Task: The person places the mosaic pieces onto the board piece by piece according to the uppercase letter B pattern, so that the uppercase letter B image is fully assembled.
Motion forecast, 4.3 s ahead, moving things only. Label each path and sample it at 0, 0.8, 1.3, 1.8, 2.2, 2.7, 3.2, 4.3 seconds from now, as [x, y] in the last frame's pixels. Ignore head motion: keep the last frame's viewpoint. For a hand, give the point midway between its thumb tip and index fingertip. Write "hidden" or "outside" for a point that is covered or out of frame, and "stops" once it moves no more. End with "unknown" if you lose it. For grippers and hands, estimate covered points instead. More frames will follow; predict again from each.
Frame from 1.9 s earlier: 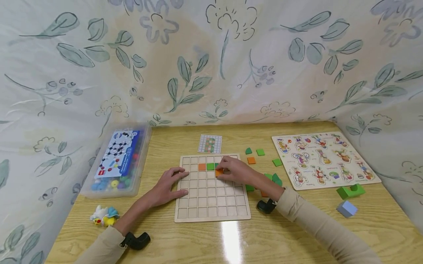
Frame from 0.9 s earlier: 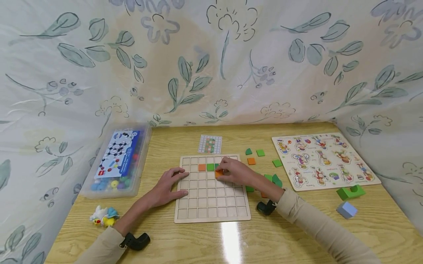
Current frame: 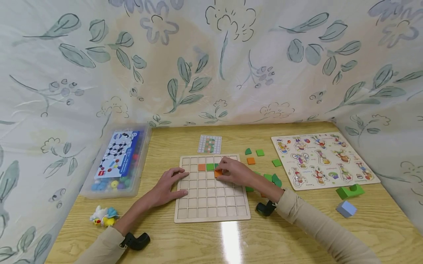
right hand: [217, 177] [217, 177] [217, 177] [217, 177] [217, 177] [217, 177] [220, 175] [266, 163]

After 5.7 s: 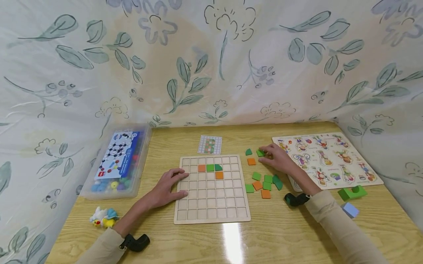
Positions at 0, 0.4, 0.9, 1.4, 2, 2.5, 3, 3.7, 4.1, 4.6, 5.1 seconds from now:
green square mosaic tile: [260, 153] [260, 154] [261, 155] [261, 153] [238, 158] [214, 173] [207, 173] [203, 176] stops
right hand: [261, 155] [260, 156] [260, 157] [261, 154] [238, 161] [213, 175] [206, 176] [202, 179] [203, 177] [200, 175] [200, 179]

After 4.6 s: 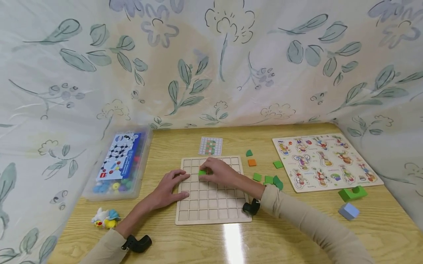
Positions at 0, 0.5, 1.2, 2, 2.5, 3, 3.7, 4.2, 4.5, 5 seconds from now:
right hand: [201, 176] [201, 180] [201, 179] [244, 156] [252, 160] [251, 162] stops

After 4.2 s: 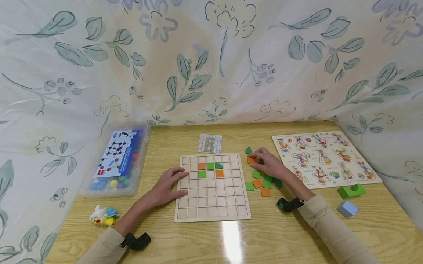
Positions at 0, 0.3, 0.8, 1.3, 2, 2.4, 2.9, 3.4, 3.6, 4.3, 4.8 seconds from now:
orange square mosaic tile: [251, 160] [250, 160] [251, 161] [251, 161] [251, 161] [252, 160] [244, 157] [230, 161] [220, 165] [198, 169] [200, 175]
right hand: [251, 161] [251, 161] [251, 162] [252, 162] [252, 162] [252, 161] [244, 159] [230, 163] [220, 167] [197, 173] [199, 179]

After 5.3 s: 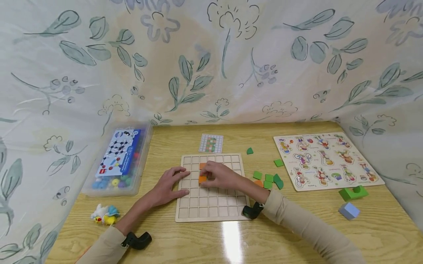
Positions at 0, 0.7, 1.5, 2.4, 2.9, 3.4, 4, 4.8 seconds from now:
right hand: [202, 183] [203, 184] [203, 185] [203, 186] [203, 187] [203, 187] [231, 170] [262, 164]

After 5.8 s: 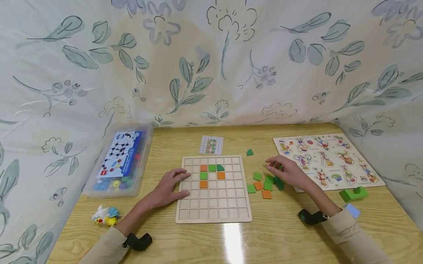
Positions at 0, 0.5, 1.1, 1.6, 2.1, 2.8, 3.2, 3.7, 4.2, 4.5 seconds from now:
right hand: [269, 166] [270, 169] [268, 172] [267, 174] [266, 177] [267, 177] [268, 176] stops

